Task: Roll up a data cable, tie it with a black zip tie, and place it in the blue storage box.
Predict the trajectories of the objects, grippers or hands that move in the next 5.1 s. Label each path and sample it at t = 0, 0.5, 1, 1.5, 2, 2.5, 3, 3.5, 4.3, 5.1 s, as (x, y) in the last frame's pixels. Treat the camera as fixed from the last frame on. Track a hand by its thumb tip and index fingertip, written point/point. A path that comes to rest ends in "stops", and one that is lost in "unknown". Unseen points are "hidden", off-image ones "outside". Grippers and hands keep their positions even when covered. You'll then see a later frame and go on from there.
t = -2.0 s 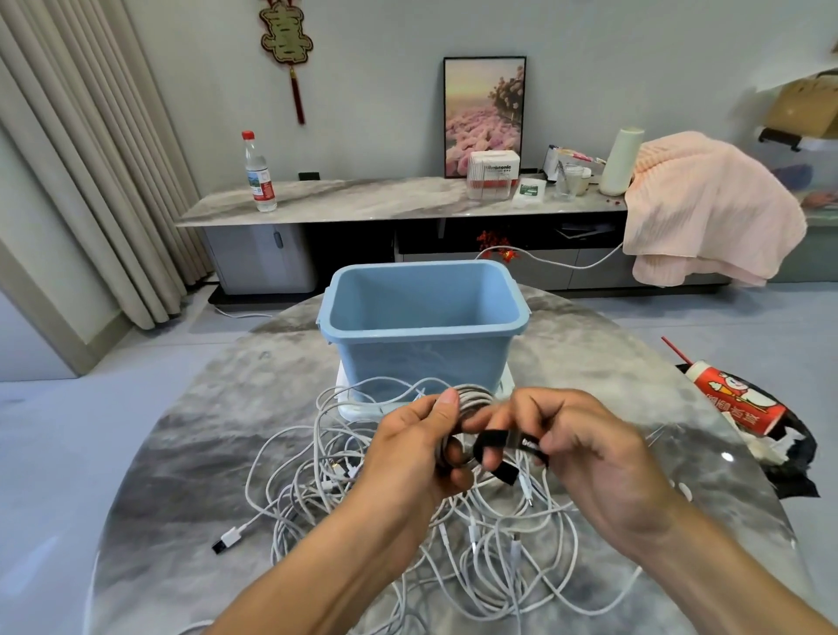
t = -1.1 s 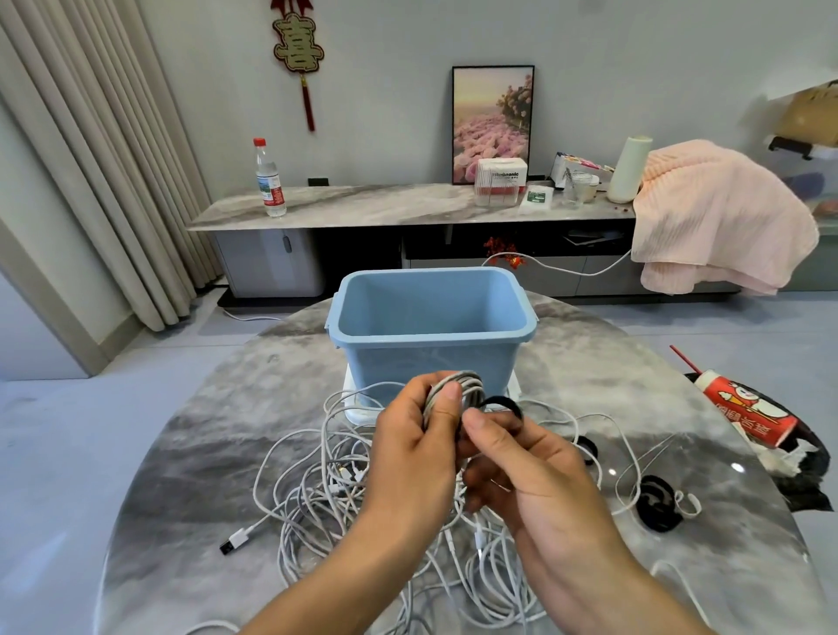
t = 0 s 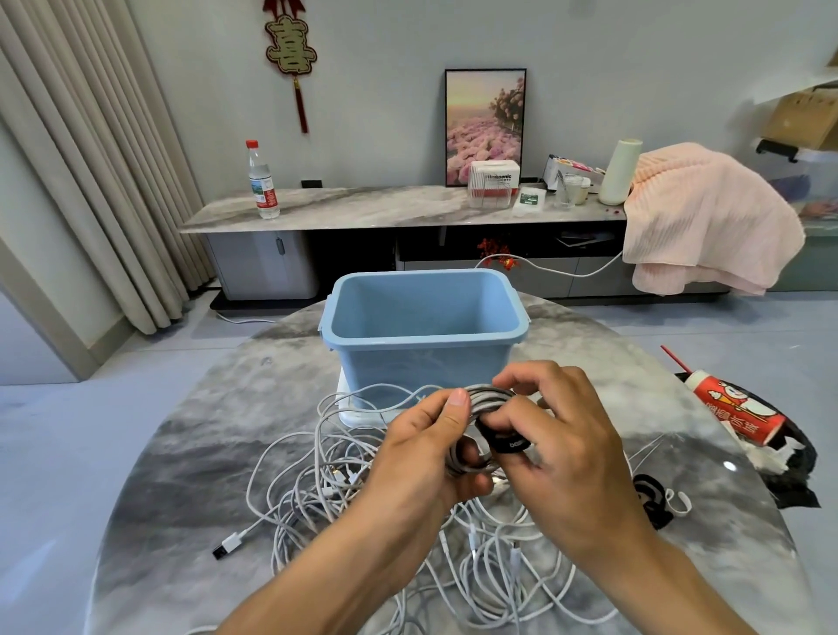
white data cable: (477, 422) (478, 407) (478, 404) (469, 410) (473, 417) (491, 431) (482, 420) (478, 417) (503, 443) (463, 444)
black cable tie strap: (500, 437) (498, 433) (531, 403) (530, 400) (518, 384) (530, 385) (524, 409) (518, 423) (547, 466) (483, 416)
left hand: (472, 395)/(498, 401) (469, 392)/(498, 385) (473, 389)/(495, 377) (471, 387)/(497, 386) (473, 393)/(499, 390) (496, 409)/(510, 402) (493, 419)/(510, 410) (491, 415)/(505, 403) (512, 435)/(532, 432) (431, 363)/(454, 383)
right hand: (504, 427)/(500, 425) (490, 425)/(499, 427) (496, 411)/(508, 406) (499, 413)/(508, 401) (517, 403)/(510, 385) (526, 385)/(527, 382) (508, 414)/(511, 399) (523, 406)/(500, 406) (530, 425)/(494, 463) (486, 418)/(477, 411)

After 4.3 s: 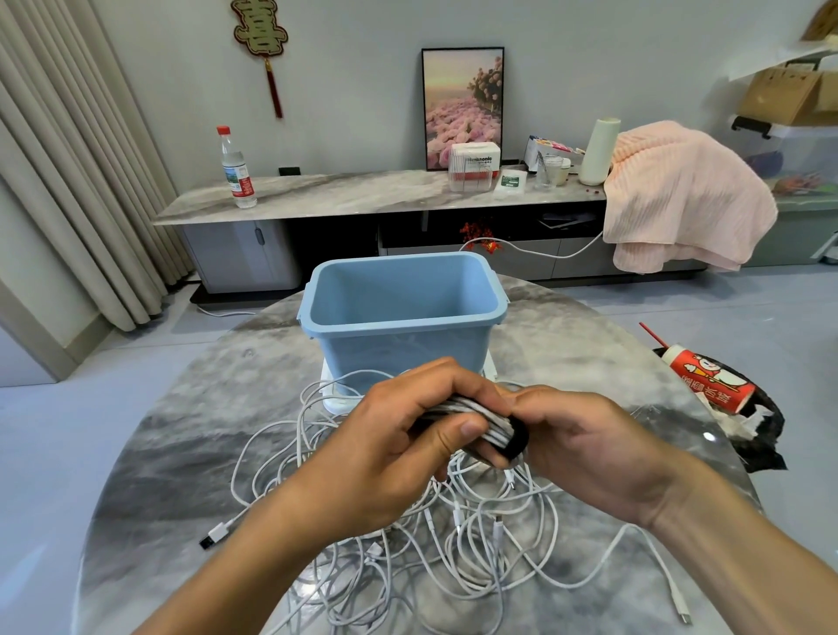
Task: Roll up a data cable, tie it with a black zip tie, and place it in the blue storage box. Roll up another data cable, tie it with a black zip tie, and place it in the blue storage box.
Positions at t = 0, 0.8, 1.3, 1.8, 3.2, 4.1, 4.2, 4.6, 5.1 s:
white data cable: (474, 419) (439, 422) (374, 310) hidden hidden hidden hidden hidden hidden
black cable tie strap: (516, 439) (458, 394) hidden hidden hidden hidden hidden hidden hidden
white data cable: hidden hidden hidden hidden (455, 348) (441, 339) (453, 347) (424, 357) (379, 341)
left hand: (481, 410)/(501, 406) (405, 345)/(429, 364) (316, 311)/(342, 326) (377, 366)/(378, 361) (409, 365)/(421, 385) (417, 358)/(435, 402) (428, 375)/(450, 413) (406, 387)/(446, 392) (352, 310)/(365, 321)
right hand: (500, 400)/(467, 439) (461, 396)/(452, 390) (457, 238)/(458, 272) (424, 459)/(434, 431) (507, 383)/(495, 290) (467, 382)/(476, 299) (458, 372)/(451, 322) (457, 349)/(441, 343) (414, 382)/(408, 397)

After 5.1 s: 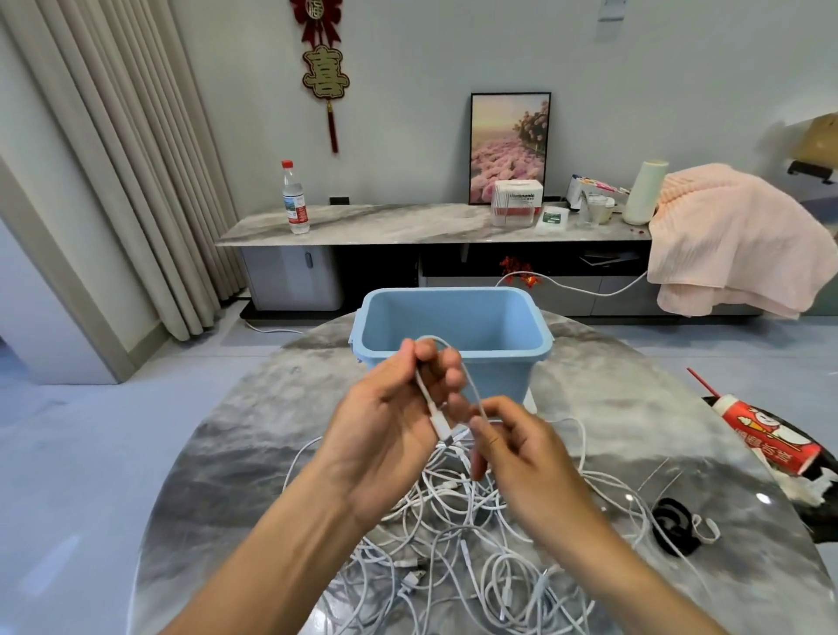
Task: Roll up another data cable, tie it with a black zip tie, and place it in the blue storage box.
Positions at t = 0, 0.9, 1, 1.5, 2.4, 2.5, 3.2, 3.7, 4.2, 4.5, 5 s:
white data cable: (440, 373) (507, 443) (504, 443) (437, 359) (480, 375) (473, 372) (494, 416) (478, 401) (478, 425) (427, 402) (488, 430)
left hand: (419, 344)/(433, 355) (500, 436)/(518, 475) (506, 433)/(531, 464) (456, 386)/(461, 399) (465, 358)/(487, 376) (446, 349)/(467, 358) (487, 402)/(497, 443) (459, 381)/(481, 399) (461, 402)/(465, 423) (408, 368)/(428, 357) (495, 429)/(483, 463)
right hand: (468, 415)/(462, 428) (534, 423)/(539, 415) (551, 403)/(547, 406) (441, 464)/(443, 464) (514, 387)/(504, 419) (499, 403)/(495, 433) (501, 427)/(519, 406) (490, 390)/(476, 390) (483, 397)/(468, 410) (442, 446)/(433, 472) (489, 477)/(486, 496)

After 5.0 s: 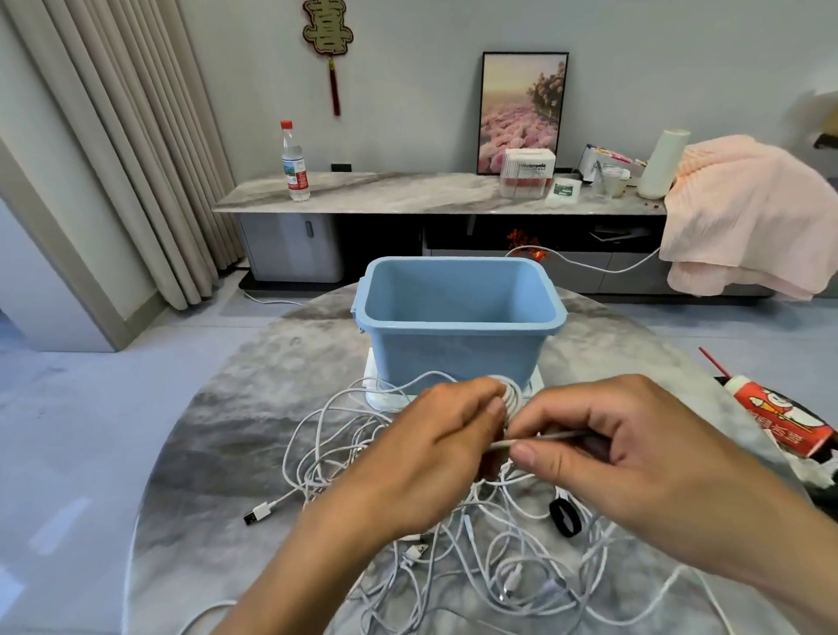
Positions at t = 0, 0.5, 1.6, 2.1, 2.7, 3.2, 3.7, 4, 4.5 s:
white data cable: (504, 403) (528, 404) (477, 352) (537, 406) (480, 342) (513, 383) (519, 408) (514, 387) (428, 329)
left hand: (511, 403)/(496, 438) (496, 374)/(513, 405) (500, 383)/(484, 398) (516, 379)/(541, 415) (477, 348)/(500, 361) (506, 378)/(490, 420) (511, 383)/(534, 438) (496, 371)/(529, 418) (390, 308)/(422, 321)
right hand: (506, 454)/(503, 474) (533, 365)/(549, 395) (470, 446)/(496, 477) (584, 346)/(574, 378) (464, 444)/(479, 463) (509, 419)/(562, 395) (561, 388)/(576, 364) (554, 360)/(564, 357) (467, 391)/(446, 421)

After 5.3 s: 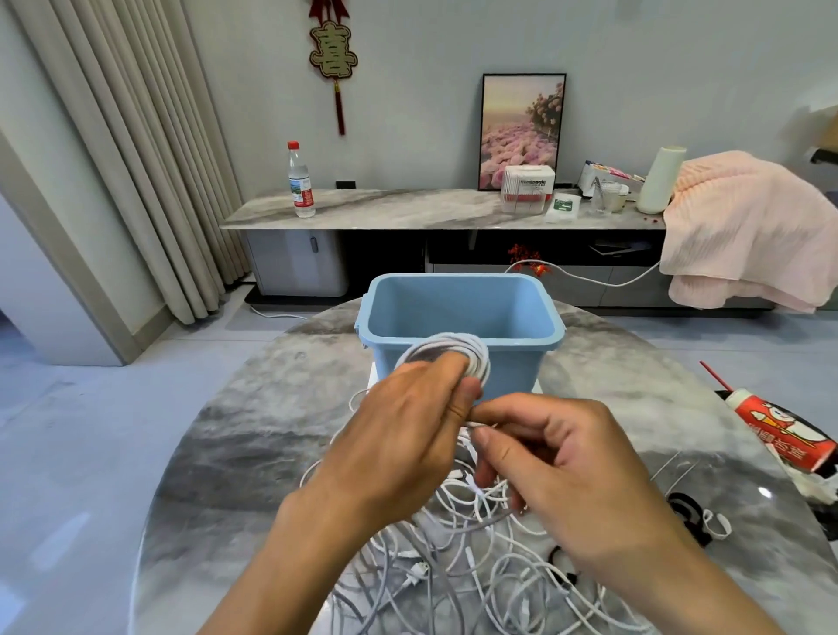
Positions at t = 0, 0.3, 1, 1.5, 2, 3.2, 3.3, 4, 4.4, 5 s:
white data cable: (449, 359) (489, 389) (417, 351) (378, 324) (500, 388) (402, 324) (441, 340) (471, 401) (459, 434) (478, 419)
left hand: (478, 373)/(458, 401) (480, 376)/(464, 426) (397, 333)/(404, 340) (358, 305)/(393, 335) (484, 371)/(490, 422) (392, 321)/(420, 354) (429, 339)/(442, 375) (455, 367)/(473, 406) (418, 344)/(452, 397) (472, 367)/(509, 360)
right hand: (475, 428)/(466, 434) (494, 410)/(542, 375) (464, 395)/(455, 408) (409, 478)/(380, 450) (508, 407)/(568, 378) (405, 478)/(389, 445) (426, 465)/(419, 467) (501, 362)/(479, 355) (473, 393)/(457, 405) (508, 380)/(481, 386)

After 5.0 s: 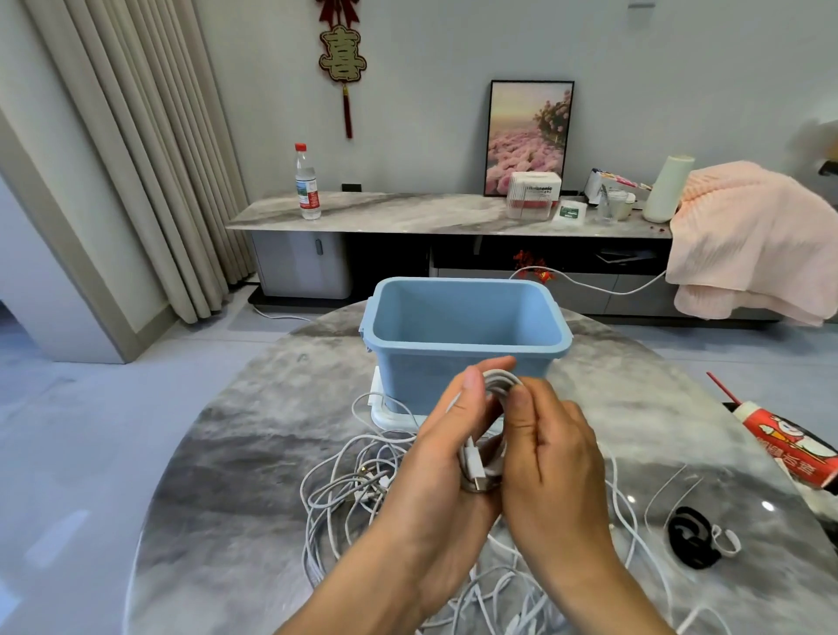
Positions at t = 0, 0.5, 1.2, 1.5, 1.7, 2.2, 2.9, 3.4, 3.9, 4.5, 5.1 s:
white data cable: (487, 428) (501, 445) (497, 454) (492, 453) (485, 444) (480, 417) (470, 426) (478, 438) (494, 448) (497, 447) (499, 444)
black cable tie strap: (574, 580) (574, 580) (574, 580) (574, 580) (569, 567) (537, 477) (568, 399) (571, 400) (537, 427) (520, 430) (523, 432)
left hand: (483, 375)/(519, 368) (496, 375)/(547, 389) (491, 381)/(533, 406) (488, 379)/(529, 405) (500, 389)/(521, 396) (528, 455)/(525, 396) (517, 460)/(512, 383) (460, 357)/(513, 391) (463, 368)/(541, 410) (484, 373)/(540, 419) (490, 374)/(533, 419)
right hand: (518, 389)/(489, 394) (525, 424)/(491, 405) (701, 523)/(705, 527) (572, 540)/(565, 526) (574, 550)/(567, 547) (525, 457)/(535, 448) (589, 438)/(542, 415) (581, 401)/(549, 387) (536, 419)/(518, 413) (510, 442)/(512, 428) (526, 434)/(528, 437)

